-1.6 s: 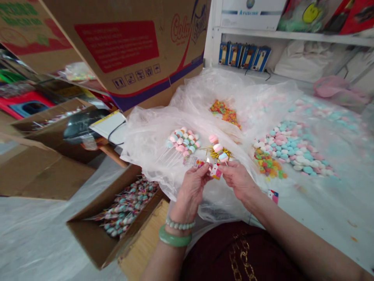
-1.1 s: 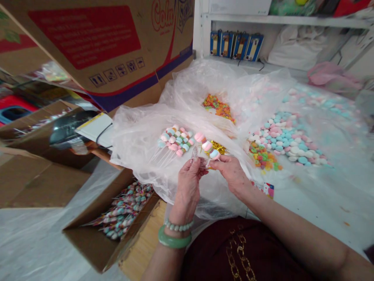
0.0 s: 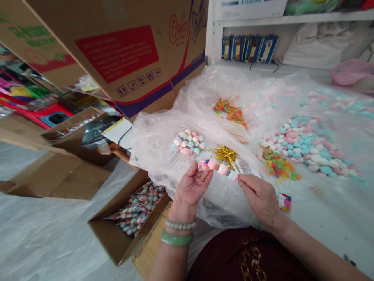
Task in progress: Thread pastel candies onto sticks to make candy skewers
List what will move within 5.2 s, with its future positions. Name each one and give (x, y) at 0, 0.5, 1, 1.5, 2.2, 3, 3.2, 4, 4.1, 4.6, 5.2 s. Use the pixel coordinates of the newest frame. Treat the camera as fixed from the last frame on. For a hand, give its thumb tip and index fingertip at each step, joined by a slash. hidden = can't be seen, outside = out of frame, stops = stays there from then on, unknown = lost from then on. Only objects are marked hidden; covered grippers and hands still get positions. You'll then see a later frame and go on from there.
pastel marshmallow skewer with pink tip: (223, 169) (220, 177) (217, 177) (219, 173) (215, 172) (215, 173) (215, 172) (212, 171) (211, 170) (206, 171) (203, 173)
clear printed candy wrapper: (204, 165) (204, 169) (205, 170) (209, 165) (205, 163) (209, 169) (210, 168) (212, 171) (212, 170) (206, 171) (199, 172)
left hand: (196, 164)/(201, 165) (197, 162)/(197, 164) (198, 160)/(201, 164) (213, 163)/(213, 164) (210, 164)/(215, 168) (204, 161)/(212, 163) (207, 161)/(215, 162) (206, 161)/(213, 164) (208, 161)/(215, 166) (196, 160)/(203, 163) (189, 161)/(198, 162)
right hand: (241, 182)/(234, 181) (237, 187)/(236, 194) (233, 188)/(234, 195) (230, 187)/(231, 192) (229, 189)/(227, 194) (230, 194)/(229, 192) (229, 189)/(229, 192) (224, 183)/(226, 192) (222, 180)/(224, 190) (232, 181)/(231, 187) (229, 188)/(230, 194)

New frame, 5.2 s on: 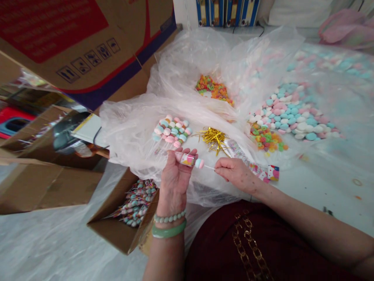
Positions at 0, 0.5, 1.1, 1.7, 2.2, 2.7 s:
pastel marshmallow skewer with pink tip: (189, 160) (197, 155) (191, 147) (183, 160) (193, 164) (171, 158)
clear printed candy wrapper: (185, 159) (200, 157) (194, 148) (186, 161) (194, 168) (171, 161)
left hand: (172, 150)/(182, 150) (198, 149)/(204, 152) (216, 158)/(216, 151) (207, 161)/(212, 159) (204, 183)/(212, 196) (173, 175)/(178, 180)
right hand: (218, 170)/(219, 176) (214, 166)/(217, 174) (217, 164)/(211, 165) (212, 168)/(207, 174) (204, 182)/(199, 173) (206, 143)/(204, 146)

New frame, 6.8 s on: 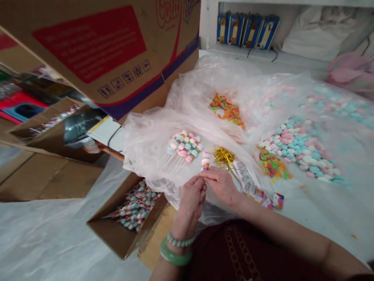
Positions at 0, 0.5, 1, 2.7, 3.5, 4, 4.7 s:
pastel marshmallow skewer with pink tip: (206, 162) (209, 165) (225, 201) hidden hidden hidden hidden
clear printed candy wrapper: (206, 163) (209, 166) (223, 201) hidden hidden hidden hidden
gold twist tie: hidden (210, 178) (212, 203) hidden hidden hidden hidden
clear printed candy wrapper: hidden hidden hidden (257, 188) (220, 185) (181, 184) (176, 179)
pastel marshmallow skewer with blue tip: hidden hidden hidden hidden hidden (191, 154) (212, 154)
left hand: (208, 178)/(205, 184) (207, 176)/(206, 186) (216, 201)/(212, 208) (158, 192)/(157, 189) (230, 187)/(230, 191) (180, 176)/(180, 176) (176, 175)/(176, 175)
right hand: (205, 178)/(199, 180) (210, 179)/(209, 170) (215, 207)/(217, 209) (261, 184)/(261, 184) (226, 175)/(224, 173) (189, 170)/(187, 174) (215, 164)/(216, 165)

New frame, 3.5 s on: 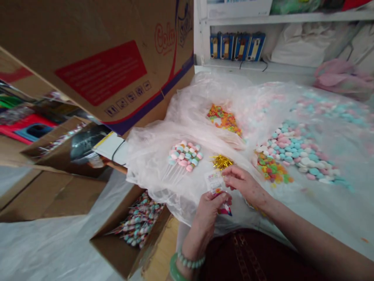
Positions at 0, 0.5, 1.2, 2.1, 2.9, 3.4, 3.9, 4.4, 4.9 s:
clear printed candy wrapper: (219, 193) (181, 194) (177, 190) (175, 179) (172, 180) (179, 183) (181, 182) (182, 180) (187, 175)
pastel marshmallow skewer with blue tip: hidden (190, 164) (210, 162) (201, 184) (200, 189) (202, 186) (200, 187) (203, 183) (204, 185)
left hand: (229, 194)/(230, 199) (180, 186)/(180, 186) (177, 185)/(176, 186) (170, 177)/(170, 177) (173, 175)/(174, 177) (178, 177)/(176, 180) (182, 178)/(180, 180) (182, 177)/(180, 180) (189, 175)/(192, 175)
right hand: (224, 182)/(222, 180) (189, 180)/(187, 184) (214, 172)/(215, 173) (224, 197)/(225, 203) (225, 201)/(225, 206) (224, 195)/(225, 198) (221, 199)/(222, 200) (223, 194)/(224, 198) (224, 195)/(225, 200)

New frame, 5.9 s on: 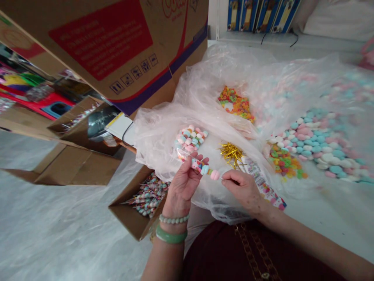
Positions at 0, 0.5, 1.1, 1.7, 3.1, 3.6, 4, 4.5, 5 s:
clear printed candy wrapper: (191, 160) (188, 158) (193, 164) (194, 164) (193, 160) (198, 160) (197, 161) (205, 160) (205, 160)
pastel marshmallow skewer with blue tip: (204, 169) (205, 169) (209, 167) (211, 168) (208, 168) (211, 167) (210, 165) stops
left hand: (192, 156)/(194, 154) (196, 155)/(198, 156) (197, 160)/(198, 161) (202, 161)/(202, 163) (198, 157)/(202, 157) (208, 157)/(214, 159) (208, 158)/(207, 156) (214, 161)/(217, 161) (215, 159)/(219, 162)
right hand: (224, 180)/(225, 186) (226, 179)/(227, 189) (228, 176)/(232, 179) (231, 175)/(234, 176) (226, 180)/(229, 186) (227, 178)/(228, 183) (225, 178)/(228, 180) (222, 176)/(224, 177) (224, 174)/(224, 180)

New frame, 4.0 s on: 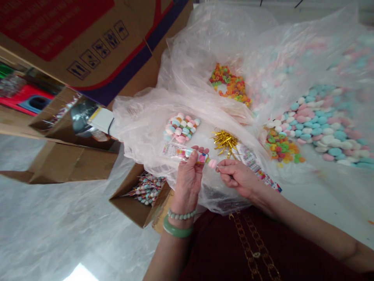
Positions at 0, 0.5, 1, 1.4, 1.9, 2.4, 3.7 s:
clear printed candy wrapper: (186, 154) (195, 152) (195, 152) (193, 156) (188, 158) (183, 166) (203, 153)
pastel marshmallow skewer with blue tip: (200, 158) (200, 155) (200, 155) (194, 157) (188, 158) (185, 167) (203, 153)
left hand: (198, 150)/(197, 148) (204, 153)/(209, 153) (205, 152)/(211, 153) (214, 161)/(212, 161) (199, 157)/(208, 161) (207, 169)/(213, 159) (205, 167)/(206, 172)
right hand: (217, 170)/(220, 171) (213, 168)/(216, 170) (217, 165)/(217, 172) (220, 169)/(213, 159) (212, 174)/(208, 176) (206, 171)/(207, 175) (242, 154)/(241, 159)

